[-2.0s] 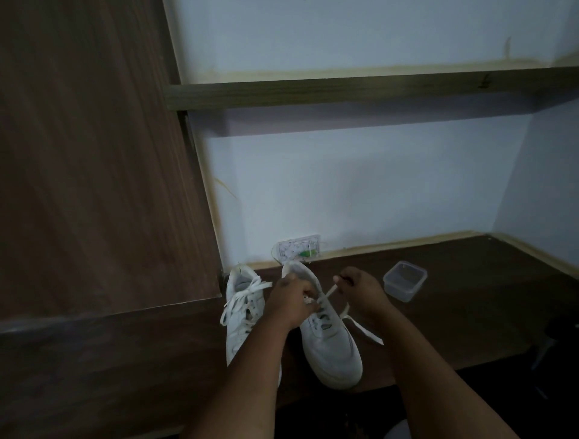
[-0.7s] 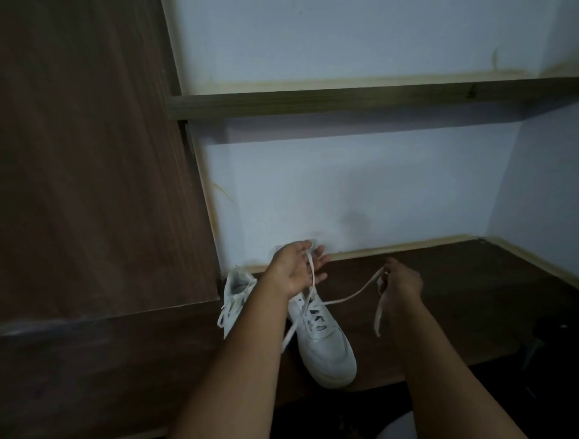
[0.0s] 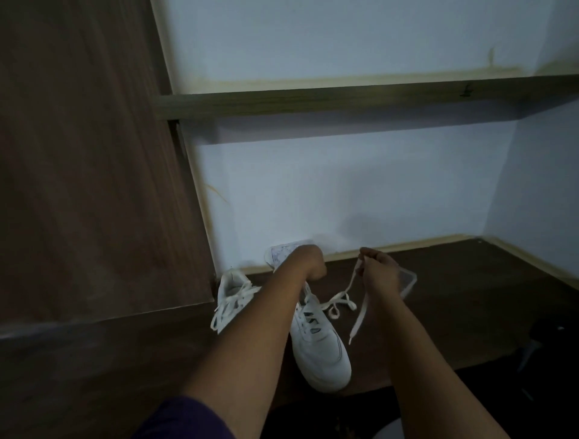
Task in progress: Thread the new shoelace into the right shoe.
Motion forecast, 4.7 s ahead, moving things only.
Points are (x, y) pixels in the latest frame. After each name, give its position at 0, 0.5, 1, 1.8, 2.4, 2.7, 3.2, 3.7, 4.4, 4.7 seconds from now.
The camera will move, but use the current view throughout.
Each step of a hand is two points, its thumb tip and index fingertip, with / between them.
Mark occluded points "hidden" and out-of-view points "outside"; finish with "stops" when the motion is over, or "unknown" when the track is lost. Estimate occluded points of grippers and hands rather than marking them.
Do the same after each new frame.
white shoelace: (328, 303) (322, 307) (314, 307) (314, 310) (298, 304) (297, 306) (312, 317) (315, 315) (313, 316) (308, 314)
left hand: (323, 271)/(314, 265) (304, 305)/(302, 281) (302, 317)/(302, 287) (301, 302)/(309, 296) (260, 261)/(266, 257) (251, 311)/(247, 315) (309, 301)/(308, 295) (298, 303)/(304, 302) (304, 309)/(305, 311) (300, 298)/(303, 307)
right hand: (369, 263)/(360, 252) (339, 310)/(333, 295) (322, 291)/(319, 295) (320, 299)/(324, 303) (314, 273)/(314, 282) (314, 316)/(308, 306) (326, 305)/(316, 299) (311, 308)/(304, 303) (318, 313)/(313, 310) (320, 312)/(314, 310)

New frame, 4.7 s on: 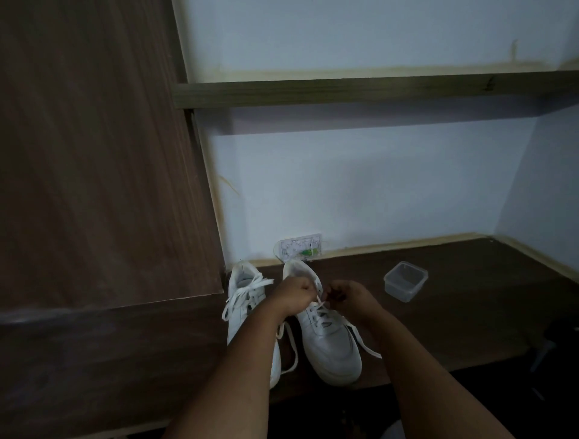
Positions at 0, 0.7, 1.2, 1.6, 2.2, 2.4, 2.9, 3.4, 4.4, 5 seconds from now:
white shoelace: (320, 308) (287, 289) (280, 312) (323, 294) (319, 301) (311, 300) (298, 307) (315, 308) (323, 310) (323, 312)
left hand: (312, 291)/(315, 300) (210, 219)/(203, 223) (244, 218)/(241, 236) (271, 237)/(275, 262) (238, 214)/(250, 224) (172, 169)/(190, 175) (259, 212)/(269, 213) (308, 248)/(318, 255) (308, 288)/(313, 286) (309, 287)/(311, 289)
right hand: (331, 306)/(326, 304) (328, 304)/(322, 304) (316, 296)/(301, 274) (401, 240)/(400, 231) (401, 288)/(393, 290) (362, 294)/(358, 293) (313, 286)/(319, 290) (329, 246)/(317, 247) (326, 295)/(322, 293) (325, 297)/(322, 294)

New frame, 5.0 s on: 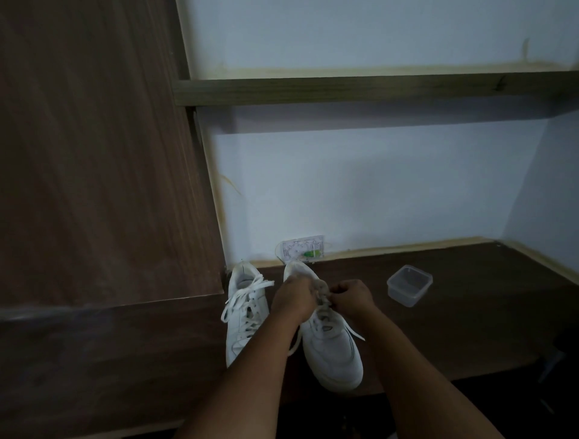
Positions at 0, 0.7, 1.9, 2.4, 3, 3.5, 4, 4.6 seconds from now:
white shoelace: (325, 316) (325, 317) (323, 313) (333, 307) (334, 296) (328, 306) (329, 293) (327, 301)
left hand: (310, 290)/(313, 292) (314, 288)/(313, 289) (321, 283)/(321, 294) (307, 275)/(302, 293) (308, 285)/(305, 296) (315, 282)/(319, 274) (309, 259)/(310, 257) (322, 270)/(329, 276)
right hand: (327, 300)/(324, 298) (324, 299)/(324, 297) (328, 297)/(323, 302) (349, 275)/(348, 281) (390, 274)/(391, 282) (341, 283)/(345, 297) (412, 246)/(417, 265) (335, 270)/(335, 264)

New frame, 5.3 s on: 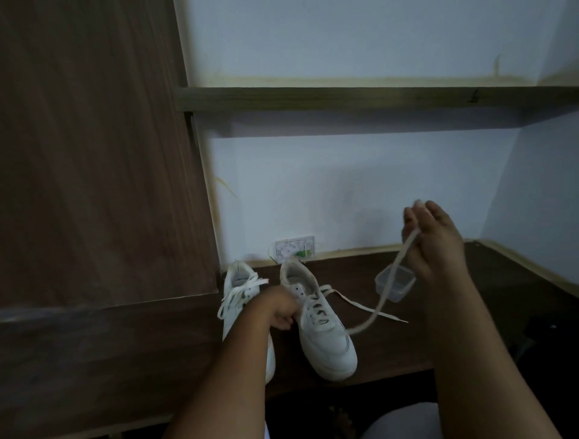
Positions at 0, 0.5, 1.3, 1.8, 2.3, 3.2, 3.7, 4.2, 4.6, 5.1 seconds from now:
white shoelace: (335, 310) (321, 309) (311, 306) (301, 297) (315, 310) (311, 304) (310, 301) (315, 304) (318, 293) (323, 270)
left hand: (299, 316)/(297, 318) (285, 293)/(285, 296) (297, 301)/(301, 299) (254, 257)/(264, 256) (298, 295)/(297, 309) (300, 300)/(293, 309) (282, 307)/(271, 321) (302, 291)/(299, 278) (309, 277)/(312, 261) (299, 255)/(301, 269)
right hand: (413, 206)/(421, 201) (317, 286)/(312, 283) (309, 294)/(305, 297) (308, 286)/(309, 300) (313, 277)/(310, 290) (318, 272)/(307, 286) (329, 284)/(325, 284) (326, 294)/(329, 299) (332, 267)/(334, 279) (383, 269)/(385, 283)

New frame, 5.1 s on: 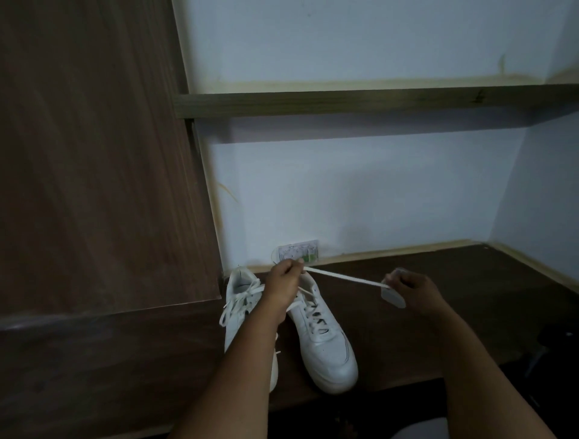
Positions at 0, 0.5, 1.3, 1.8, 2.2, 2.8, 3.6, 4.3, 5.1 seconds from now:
white sneaker: (322, 335) (322, 335) (324, 335) (322, 335) (319, 335) (318, 333) (319, 333) (306, 329) (310, 330)
white shoelace: (326, 276) (329, 300) (322, 321) (290, 309) (292, 297) (290, 318) (287, 322) (298, 306) (304, 308)
left hand: (301, 260)/(303, 275) (294, 279)/(304, 273) (290, 294)/(299, 288) (289, 292)/(299, 289) (290, 294)/(301, 289) (292, 289)/(303, 291) (293, 287)/(296, 288) (286, 288)/(296, 282) (285, 291)/(291, 281)
right hand: (387, 275)/(389, 289) (442, 237)/(447, 238) (315, 287)/(317, 300) (302, 298)/(307, 314) (296, 303)/(293, 312) (296, 301)/(300, 302) (288, 303)/(308, 311) (290, 328)/(299, 299) (296, 278)/(294, 278)

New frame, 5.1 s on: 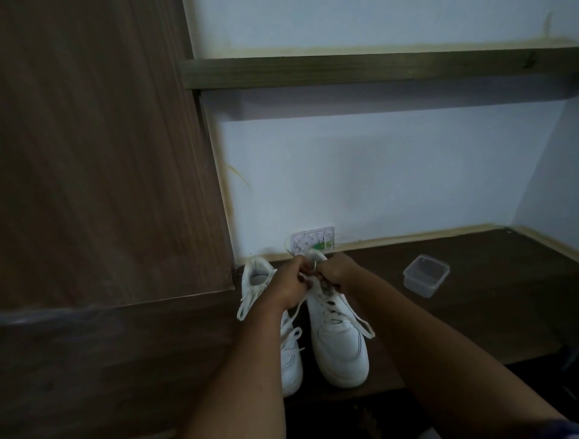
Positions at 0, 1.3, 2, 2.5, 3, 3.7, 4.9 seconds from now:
white shoelace: (327, 300) (315, 288) (323, 289) (331, 270) (327, 293) (328, 310) (337, 308)
left hand: (306, 282)/(312, 271) (296, 266)/(301, 272) (320, 246)/(322, 265) (268, 189)/(275, 198) (321, 242)/(319, 257) (327, 271)/(329, 276) (315, 269)/(313, 264)
right hand: (318, 268)/(317, 268) (342, 281)/(319, 272) (329, 284)/(317, 267) (361, 265)/(356, 279) (346, 276)/(333, 272) (333, 280)/(334, 276) (332, 275)/(338, 261)

